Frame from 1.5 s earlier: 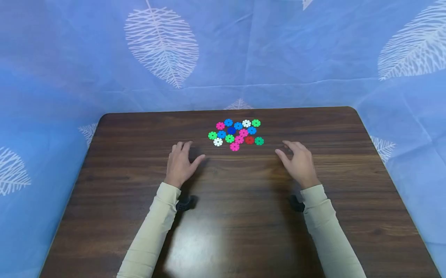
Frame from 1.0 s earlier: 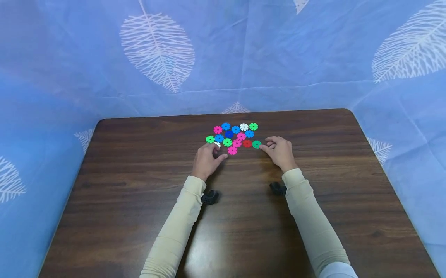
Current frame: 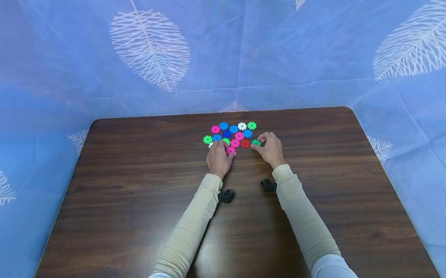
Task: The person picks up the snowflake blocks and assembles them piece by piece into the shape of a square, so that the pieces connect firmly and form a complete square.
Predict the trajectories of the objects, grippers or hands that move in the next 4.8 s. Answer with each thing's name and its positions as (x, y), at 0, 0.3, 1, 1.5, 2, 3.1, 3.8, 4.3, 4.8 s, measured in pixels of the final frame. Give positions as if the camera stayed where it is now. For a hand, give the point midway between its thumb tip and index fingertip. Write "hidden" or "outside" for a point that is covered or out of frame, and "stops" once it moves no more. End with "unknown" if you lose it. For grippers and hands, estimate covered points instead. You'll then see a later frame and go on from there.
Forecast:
pink snowflake block: (231, 151) (229, 150) (221, 154) (223, 160) (224, 166) (223, 171) (221, 174) (213, 177) (208, 177)
teal green snowflake block: (256, 144) (257, 143) (259, 148) (248, 159) (236, 165) (234, 169) (230, 173) (221, 175) (217, 174)
left hand: (237, 150) (236, 149) (227, 153) (229, 161) (229, 167) (231, 172) (233, 174) (231, 176) (226, 175)
right hand: (259, 143) (261, 142) (264, 144) (255, 156) (244, 162) (241, 166) (237, 170) (235, 168) (251, 151)

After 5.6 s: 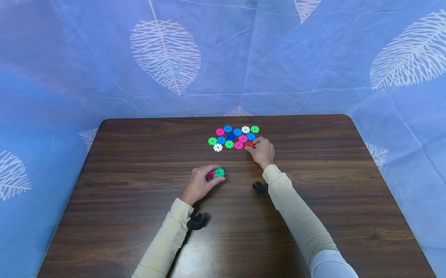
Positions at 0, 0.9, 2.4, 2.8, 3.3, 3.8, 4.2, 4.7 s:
teal green snowflake block: (219, 173) (218, 169) (223, 173) (224, 174) (223, 178) (215, 177) (211, 177) (210, 178)
red snowflake block: (249, 145) (250, 158) (234, 172) (233, 173) (232, 177) (225, 178) (219, 177) (218, 180)
right hand: (254, 145) (256, 157) (240, 172) (239, 174) (237, 177) (236, 177) (245, 159) (237, 146)

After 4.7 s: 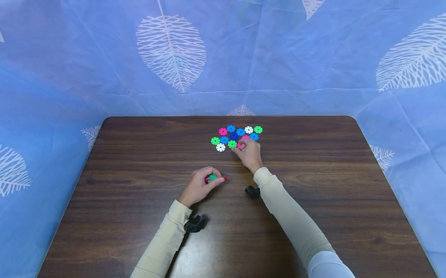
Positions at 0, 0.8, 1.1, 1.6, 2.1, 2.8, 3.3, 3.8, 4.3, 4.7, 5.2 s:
red snowflake block: (222, 179) (219, 175) (216, 172) (217, 171) (220, 170) (223, 172) (223, 173) (225, 174) (223, 177) (220, 176) (219, 175)
light green snowflake block: (232, 144) (233, 144) (233, 146) (238, 152) (241, 165) (234, 170) (233, 171) (234, 172) (232, 177) (228, 176) (228, 175)
left hand: (227, 179) (224, 175) (222, 172) (222, 171) (225, 171) (229, 172) (230, 174) (232, 175) (232, 178) (228, 177) (228, 177)
right hand: (240, 146) (238, 144) (241, 145) (244, 148) (247, 163) (241, 168) (239, 168) (240, 170) (239, 174) (261, 148) (266, 130)

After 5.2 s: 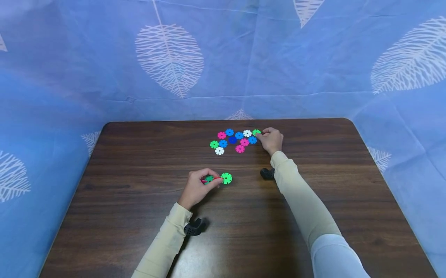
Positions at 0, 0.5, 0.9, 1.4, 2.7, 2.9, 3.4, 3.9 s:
light green snowflake block: (256, 133) (256, 133) (260, 131) (267, 135) (238, 172) (235, 174) stops
right hand: (264, 133) (262, 131) (266, 131) (275, 135) (246, 171) (245, 173) (242, 174) (243, 177)

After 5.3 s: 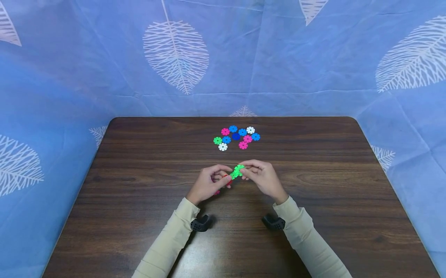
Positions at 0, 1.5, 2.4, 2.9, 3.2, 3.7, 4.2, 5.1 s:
pink snowflake block: (217, 192) (209, 196) (208, 195) (208, 195) (208, 196) (211, 196) (215, 197) (216, 200)
red snowflake block: (228, 185) (214, 179) (209, 178) (209, 178) (210, 179) (213, 179) (218, 181) (220, 182)
light green snowflake block: (234, 175) hidden (207, 170) (207, 170) (208, 170) (211, 171) (216, 172) hidden
light green snowflake block: (239, 170) (215, 162) (207, 162) (208, 161) (209, 162) (213, 162) (217, 163) (218, 165)
blue snowflake block: (256, 137) (256, 137) (256, 137) (259, 137) (259, 143) (246, 157) (229, 164) (227, 166)
left hand: (237, 175) (221, 168) (213, 164) (213, 163) (214, 164) (218, 164) (223, 165) (224, 168)
right hand: (245, 168) (262, 146) (261, 136) (266, 137) (267, 141) (255, 156) (238, 165) (234, 167)

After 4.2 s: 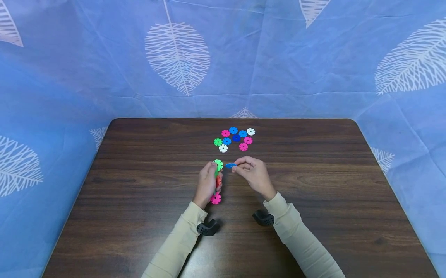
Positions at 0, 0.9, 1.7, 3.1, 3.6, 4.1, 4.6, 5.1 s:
light green snowflake block: (218, 164) (219, 166) (220, 169) (210, 169) (206, 168) (206, 166) (208, 165) (210, 166)
blue snowflake block: (231, 165) (229, 167) (228, 171) (221, 170) (218, 169) (217, 167) (219, 165) (222, 166)
white snowflake block: (251, 131) (251, 131) (251, 131) (251, 131) (250, 131) (253, 132) (260, 139) (248, 158)
right hand: (239, 166) (235, 168) (233, 171) (261, 136) (256, 130) (258, 132) (266, 136) (255, 156)

